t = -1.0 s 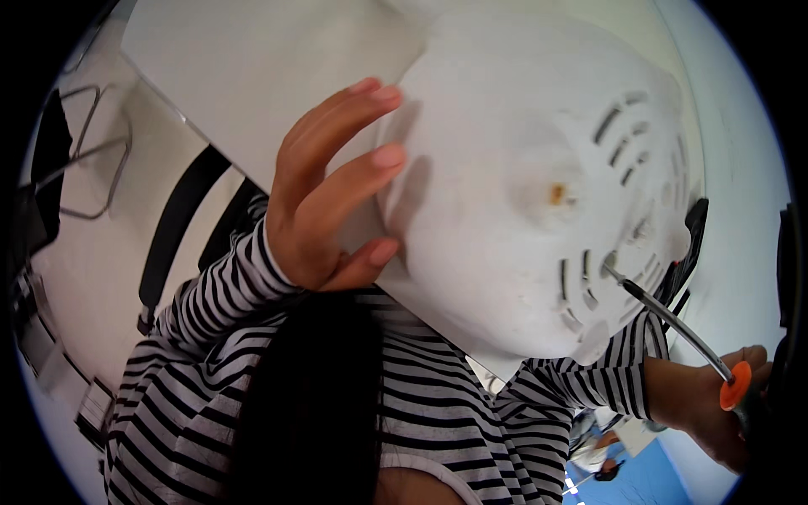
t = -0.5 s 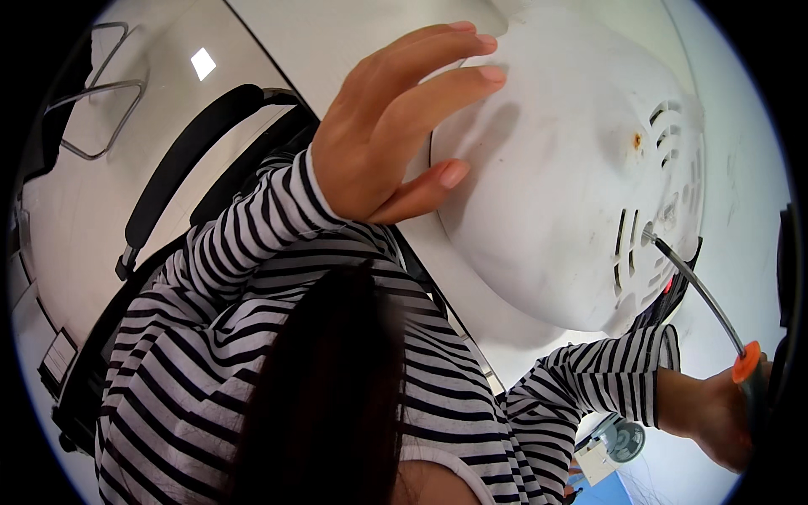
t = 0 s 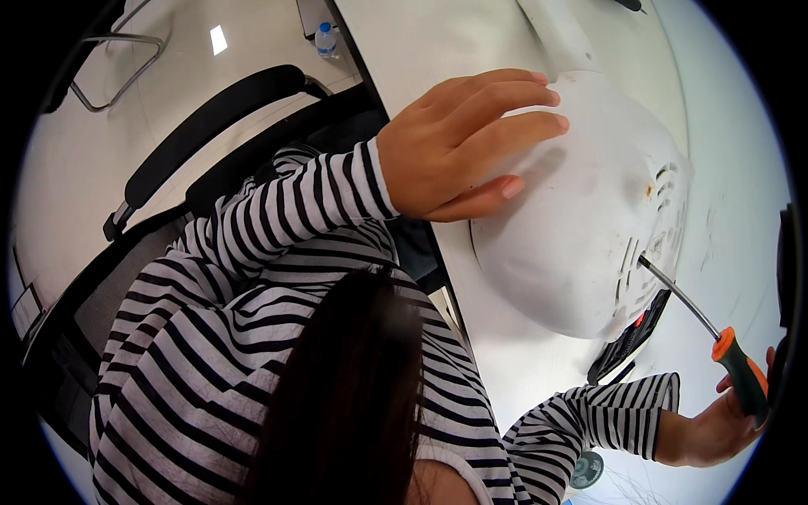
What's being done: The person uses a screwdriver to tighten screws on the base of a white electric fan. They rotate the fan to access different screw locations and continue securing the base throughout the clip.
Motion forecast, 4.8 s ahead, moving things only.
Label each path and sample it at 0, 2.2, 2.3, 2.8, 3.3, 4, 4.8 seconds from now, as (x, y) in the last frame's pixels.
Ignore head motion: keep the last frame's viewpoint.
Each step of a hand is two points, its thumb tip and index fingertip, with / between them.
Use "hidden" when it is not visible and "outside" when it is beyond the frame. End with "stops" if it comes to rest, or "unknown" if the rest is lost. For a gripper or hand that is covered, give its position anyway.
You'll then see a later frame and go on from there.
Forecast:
white round appliance with handle: (581, 205) (643, 248) (642, 246) (643, 244) (658, 245) (652, 246) (642, 246)
orange and dark green screwdriver: (722, 341) hidden (713, 394) (700, 400) (703, 426) (713, 421) (674, 462)
small yellowish screw cap: (641, 258) hidden (672, 309) (657, 296) (698, 309) stops
left hand: (508, 165)/(549, 113) (535, 173)/(570, 103) (537, 172)/(570, 103) (542, 179)/(575, 123) (561, 202)/(598, 147) (549, 204)/(600, 156) (551, 201)/(591, 146)

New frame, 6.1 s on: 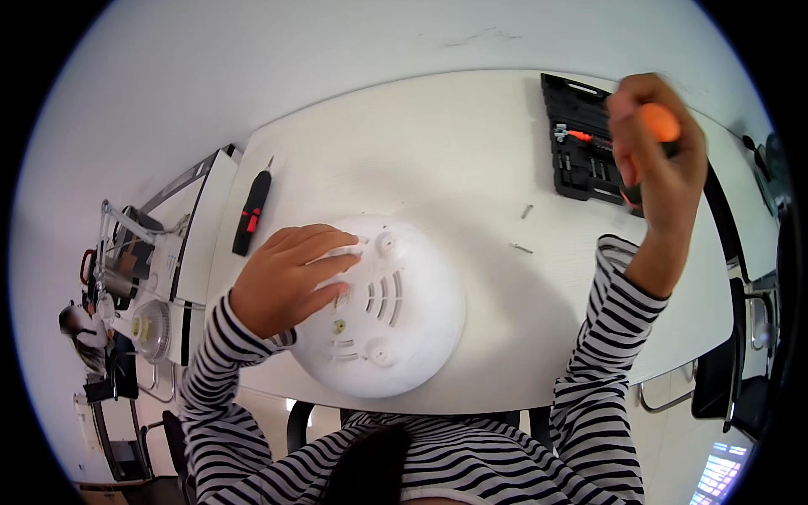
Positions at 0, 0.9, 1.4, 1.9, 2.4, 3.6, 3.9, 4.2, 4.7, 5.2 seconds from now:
orange and dark green screwdriver: (639, 177) (552, 270) (534, 228) (317, 215) (337, 196) (683, 206) (624, 181) (620, 186) (619, 189) (607, 189)
small yellowish screw cap: (340, 327) (340, 327) (340, 327) (340, 327) (339, 315) (468, 180) stops
left hand: (344, 284)/(360, 257) (346, 262)/(351, 255) (358, 261)/(357, 258) (326, 282)/(325, 268) (346, 316)/(340, 303) (356, 192)/(355, 187) (323, 268)/(334, 259) (335, 259)/(349, 253) (338, 255)/(345, 255) (339, 250)/(342, 255)
right hand: (617, 116)/(617, 109) (520, 278)/(513, 263) (484, 244)/(490, 222) (314, 48)/(312, 95) (329, 45)/(325, 83) (772, 201)/(755, 193) (728, 117)/(700, 134) (733, 155)/(703, 150) (746, 168)/(707, 157) (753, 172)/(703, 148)

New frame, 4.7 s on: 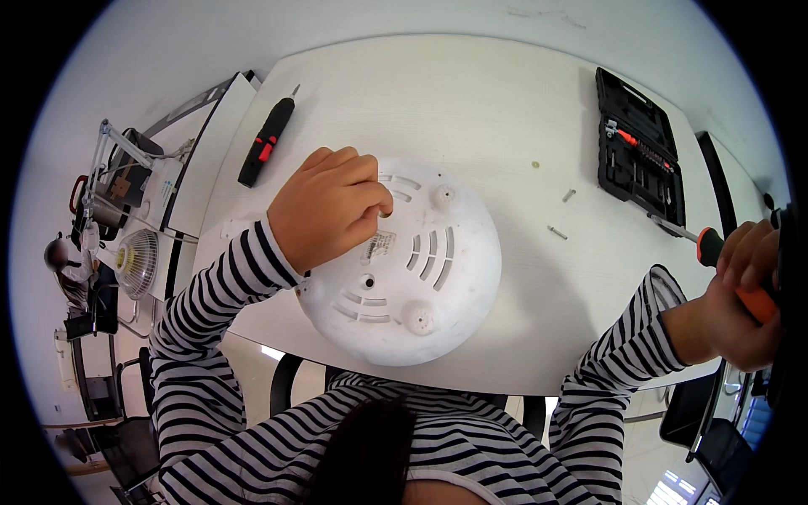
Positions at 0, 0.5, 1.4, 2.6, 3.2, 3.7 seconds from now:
white round appliance with handle: (399, 261) (399, 261) (415, 274) stops
orange and dark green screwdriver: (707, 245) (699, 241) (468, 173) (485, 151) (517, 158) (617, 173)
small yellowish screw cap: (386, 216) (386, 216) (386, 216) (408, 224) (419, 232) hidden
left hand: (366, 210)/(375, 211) (369, 203)/(371, 210) (371, 230)/(382, 216) (372, 231)/(384, 216) (383, 237)/(402, 216) (407, 233)/(411, 220)

